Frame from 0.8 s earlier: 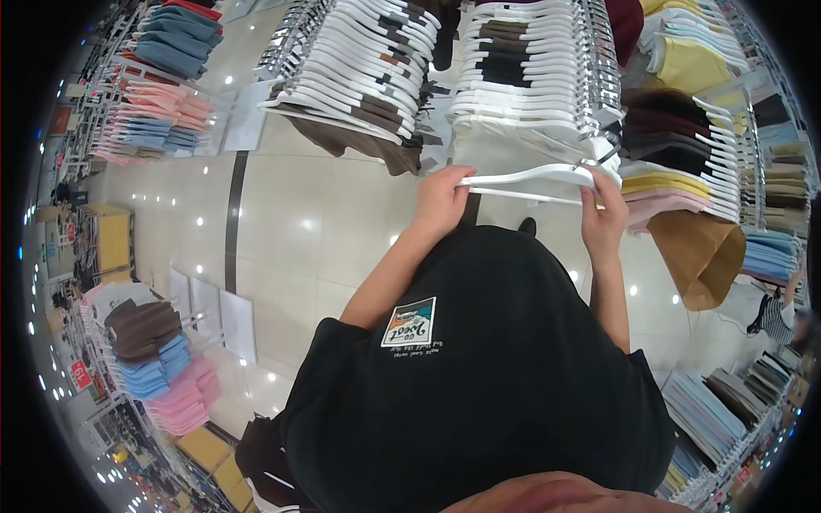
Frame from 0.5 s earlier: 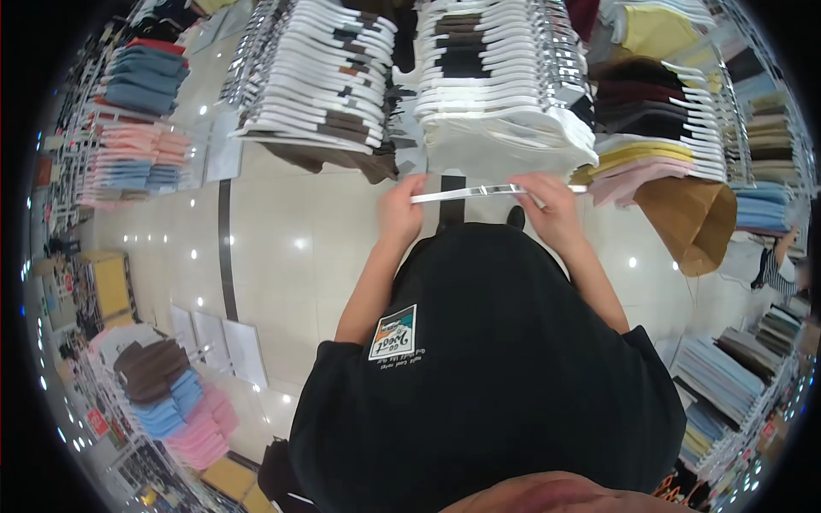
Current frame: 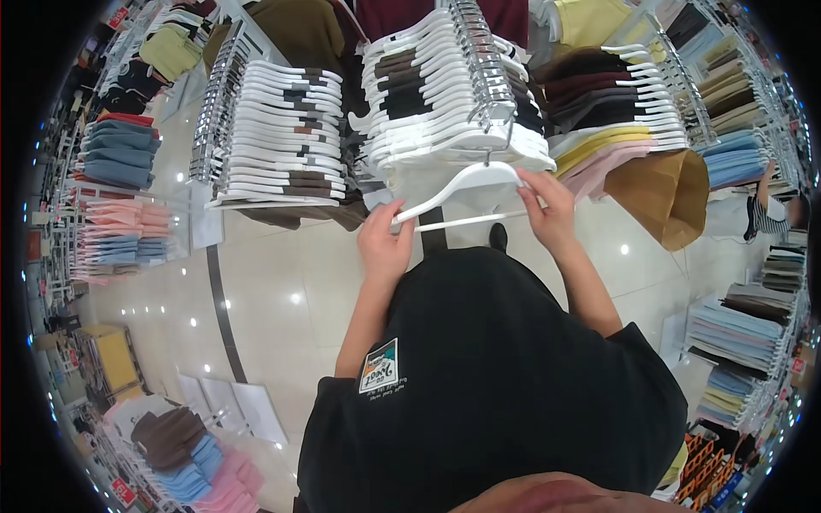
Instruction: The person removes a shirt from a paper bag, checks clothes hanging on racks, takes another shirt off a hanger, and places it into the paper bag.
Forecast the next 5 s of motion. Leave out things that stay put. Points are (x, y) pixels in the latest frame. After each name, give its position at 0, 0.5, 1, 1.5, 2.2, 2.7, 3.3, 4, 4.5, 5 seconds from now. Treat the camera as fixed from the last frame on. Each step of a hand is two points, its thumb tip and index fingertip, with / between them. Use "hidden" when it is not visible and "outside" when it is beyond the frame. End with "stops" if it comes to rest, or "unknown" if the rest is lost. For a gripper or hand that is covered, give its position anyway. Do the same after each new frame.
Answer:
empty white hanger: (470, 191) (471, 181) (488, 164) stops
left hand: (408, 217)/(401, 202) (402, 220)/(397, 203) (409, 189)/(386, 162) (521, 109)/(505, 65) (516, 104)/(504, 67) (517, 108)/(503, 71) (517, 107)/(504, 71) (517, 103)/(514, 72) (512, 100)/(512, 71) (500, 100)/(503, 72)
right hand: (517, 191)/(516, 173) (525, 180)/(523, 162) (535, 104)/(539, 79) outside (433, 4)/outside outside outside (639, 236)/(639, 229) (705, 214)/(704, 207) (626, 153)/(626, 153)

